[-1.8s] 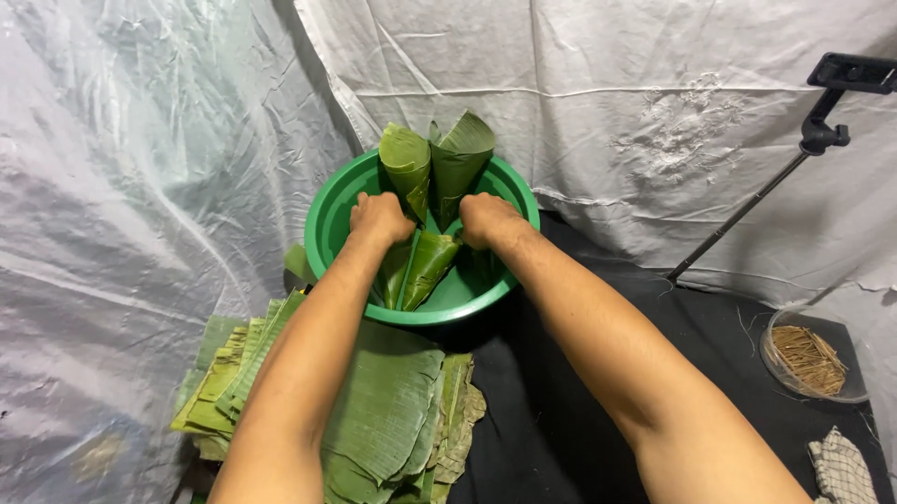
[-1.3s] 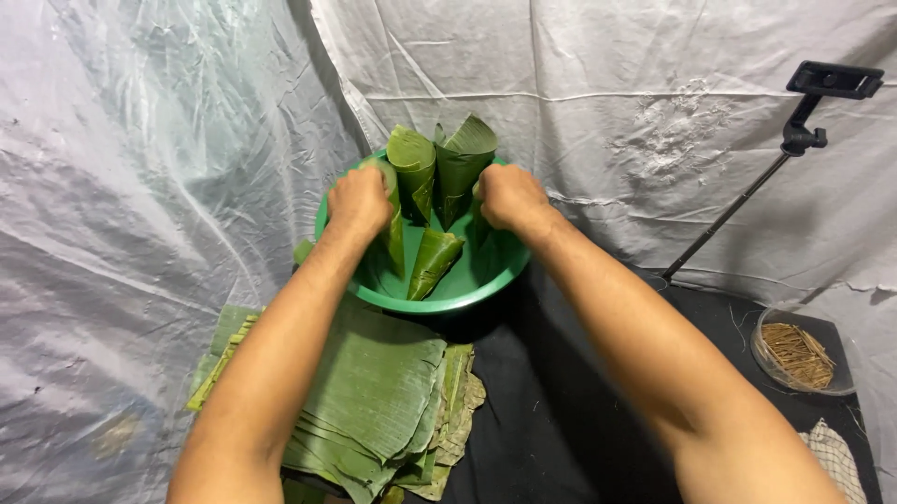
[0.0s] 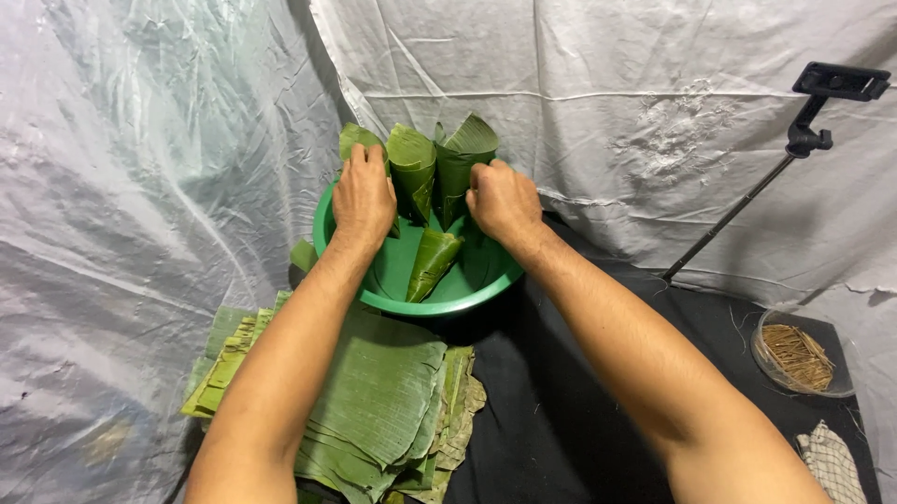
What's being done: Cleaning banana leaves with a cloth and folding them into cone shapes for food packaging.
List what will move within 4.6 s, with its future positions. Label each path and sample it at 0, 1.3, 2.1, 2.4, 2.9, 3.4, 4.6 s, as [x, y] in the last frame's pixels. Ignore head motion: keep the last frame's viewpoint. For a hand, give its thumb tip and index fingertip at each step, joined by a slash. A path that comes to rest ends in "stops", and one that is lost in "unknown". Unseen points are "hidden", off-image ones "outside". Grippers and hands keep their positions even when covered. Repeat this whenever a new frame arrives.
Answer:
light green banana leaf cone: [362, 157] [375, 175] stops
wide banana leaf cone: [433, 260] [433, 182] [438, 186] [439, 187] [444, 193] stops
small banana leaf cone: [478, 238] [495, 200] stops
flat rectangular banana leaf: [373, 385] [373, 385] [373, 385] [373, 385] [373, 385] [353, 372] [546, 406]
left hand: [385, 182]/[378, 163] [435, 218]/[412, 203] [435, 217]/[414, 205] [433, 215]/[413, 202] [282, 303]/[284, 299] [293, 328]/[281, 323] [443, 360]/[444, 356]
right hand: [473, 195]/[479, 193] [452, 208]/[446, 205] [466, 194]/[456, 182] [469, 193]/[459, 178] [443, 317]/[446, 325] [437, 362]/[457, 353] [628, 394]/[629, 384]

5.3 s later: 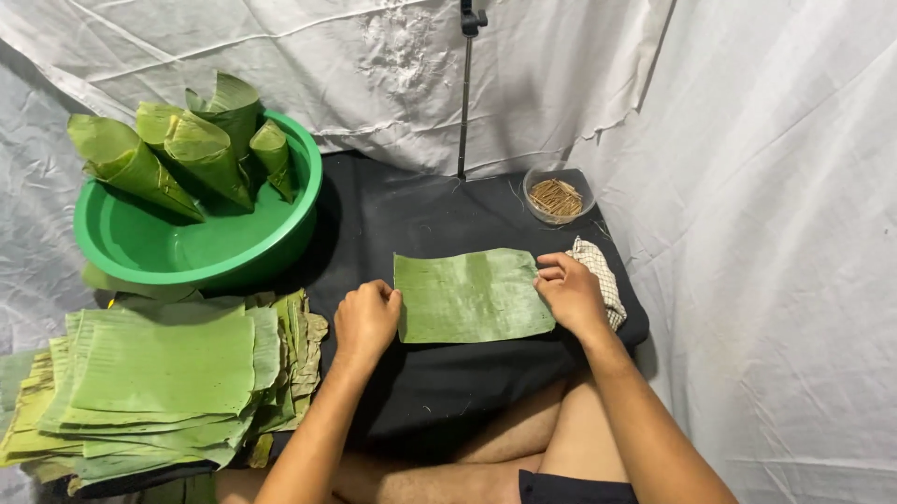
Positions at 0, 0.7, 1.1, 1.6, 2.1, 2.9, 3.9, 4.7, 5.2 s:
white checkered cloth: [600, 277] [620, 255] [412, 251] [458, 261] [522, 247] [413, 282] [548, 227] [426, 286] [502, 270]
left hand: [396, 298]/[391, 307] [408, 322]/[405, 293] [407, 326]/[402, 295] [403, 326]/[397, 296] [405, 323]/[398, 294] [401, 326]/[395, 295] [403, 324]/[394, 288] [400, 335]/[390, 303] [399, 337]/[389, 305]
right hand: [534, 284]/[534, 265] [609, 282]/[612, 245] [433, 291]/[411, 257] [478, 299]/[455, 271] [531, 283]/[517, 257] [428, 316]/[411, 296] [552, 262]/[543, 241] [439, 320]/[422, 298] [510, 308]/[497, 282]

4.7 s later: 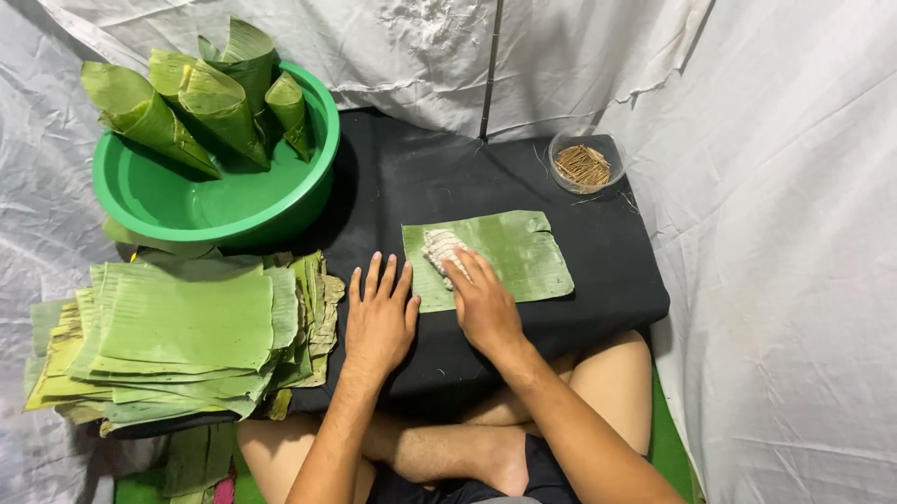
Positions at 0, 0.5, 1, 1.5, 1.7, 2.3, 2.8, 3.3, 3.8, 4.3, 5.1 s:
white checkered cloth: [444, 252] [522, 235] [570, 208] [412, 264] [437, 262] [538, 248] [582, 234] [399, 277] [461, 271] [540, 264] [605, 241]
right hand: [459, 287]/[443, 263] [532, 277]/[520, 251] [576, 252]/[569, 223] [424, 302]/[414, 280] [451, 302]/[435, 279] [545, 288]/[532, 263] [596, 266]/[585, 246] [425, 317]/[405, 293] [484, 312]/[467, 288] [554, 304]/[540, 280] [611, 277]/[604, 255]

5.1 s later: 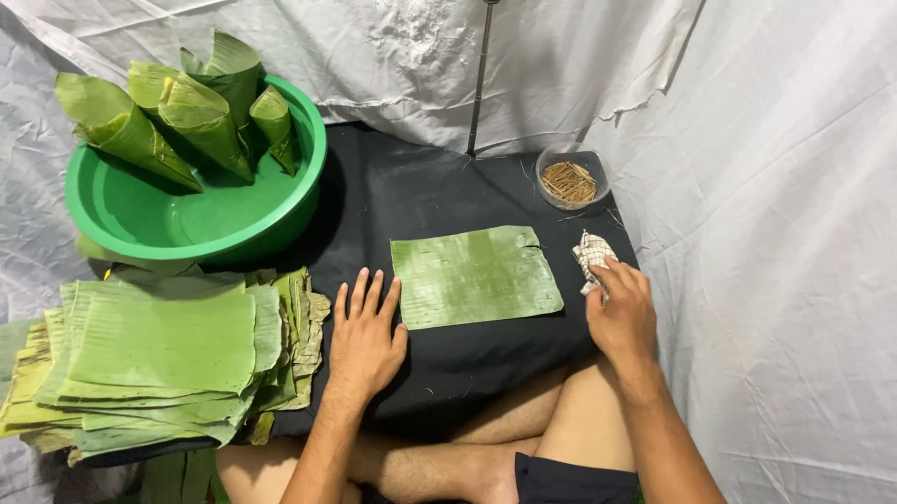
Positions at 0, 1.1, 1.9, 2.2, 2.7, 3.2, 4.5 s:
flat rectangular banana leaf: [475, 276] [463, 207] [479, 277] [474, 278] [477, 278] stops
white checkered cloth: [593, 258] [611, 262] [611, 262] [601, 253] [451, 222] [430, 240] [400, 253]
left hand: [401, 328]/[396, 283] [369, 196]/[367, 189] [393, 331]/[404, 317] [397, 304]/[401, 279] [403, 308]/[400, 283] [403, 306]/[399, 282] [404, 320]/[399, 291]
right hand: [597, 290]/[590, 268] [548, 180]/[539, 162] [575, 291]/[566, 276] [600, 285]/[593, 262] [471, 261]/[447, 239] [444, 280]/[425, 255] [412, 295]/[393, 270]

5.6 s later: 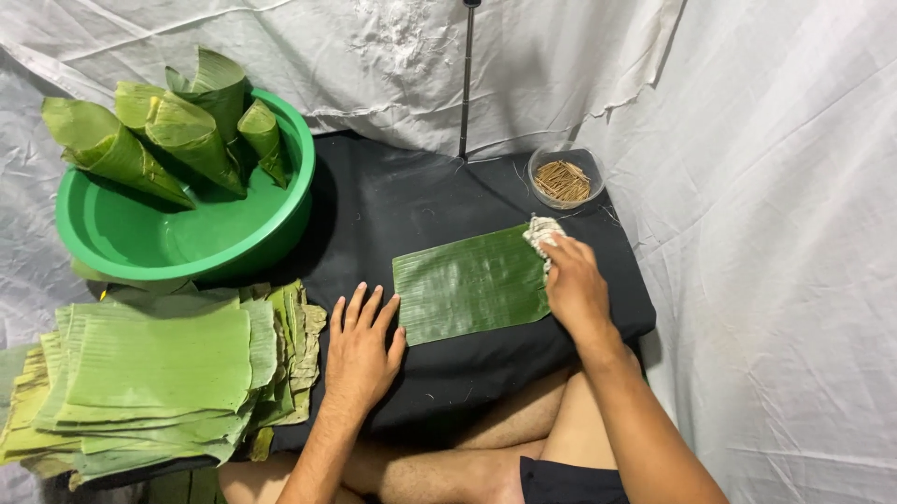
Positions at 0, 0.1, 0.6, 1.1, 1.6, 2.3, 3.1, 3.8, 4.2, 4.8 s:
white checkered cloth: [544, 235] [554, 232] [387, 287] [480, 260] [539, 248] [399, 301] [512, 272] [460, 271] [406, 317] [513, 293]
left hand: [401, 332]/[396, 300] [401, 330]/[396, 299] [399, 338]/[392, 311] stops
right hand: [555, 268]/[541, 246] [562, 261]/[551, 242] [410, 325]/[389, 299] [497, 298]/[480, 273] [553, 283]/[538, 260] [420, 336]/[402, 308] [527, 310]/[512, 283] [487, 303]/[462, 286] [433, 344]/[409, 333] [530, 327]/[509, 310]

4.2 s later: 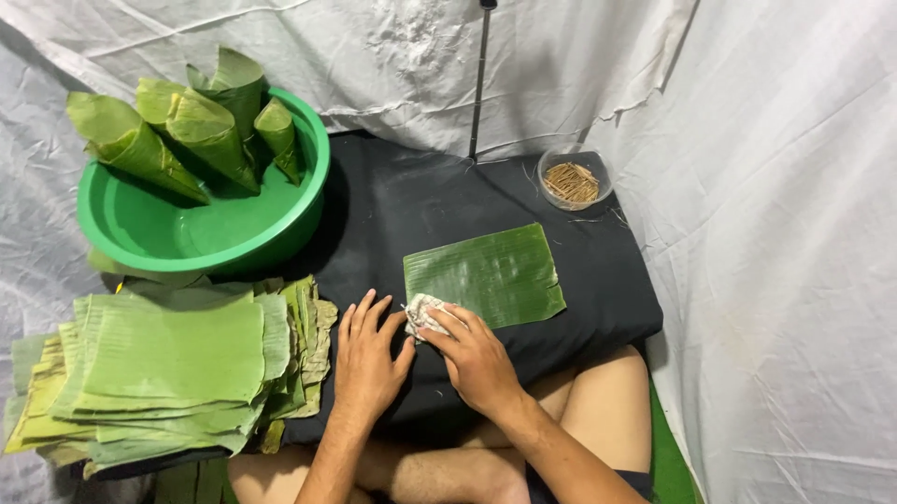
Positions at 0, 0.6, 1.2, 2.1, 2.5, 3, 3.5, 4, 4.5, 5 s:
flat rectangular banana leaf: [484, 280] [483, 283] [484, 285] [483, 282] [479, 284] [466, 266] [484, 259] [479, 291] [479, 291] [471, 322]
white checkered cloth: [426, 315] [534, 294] [568, 292] [618, 280] stops
left hand: [408, 343]/[404, 317] [411, 340]/[405, 313] [408, 285]/[413, 267] [416, 275]/[408, 251] [420, 276]/[415, 254] [394, 248]/[390, 242] [406, 318]/[420, 308] [398, 352]/[405, 331] [353, 369]/[407, 340] [319, 320]/[381, 311]
right hand: [445, 344]/[421, 333] [541, 330]/[521, 313] [568, 322]/[545, 308] [543, 257]/[526, 243] [479, 264]/[467, 239] [531, 220]/[522, 213] [573, 293]/[565, 288] [505, 249]/[487, 246] [416, 235]/[408, 246] [437, 252]/[434, 254]

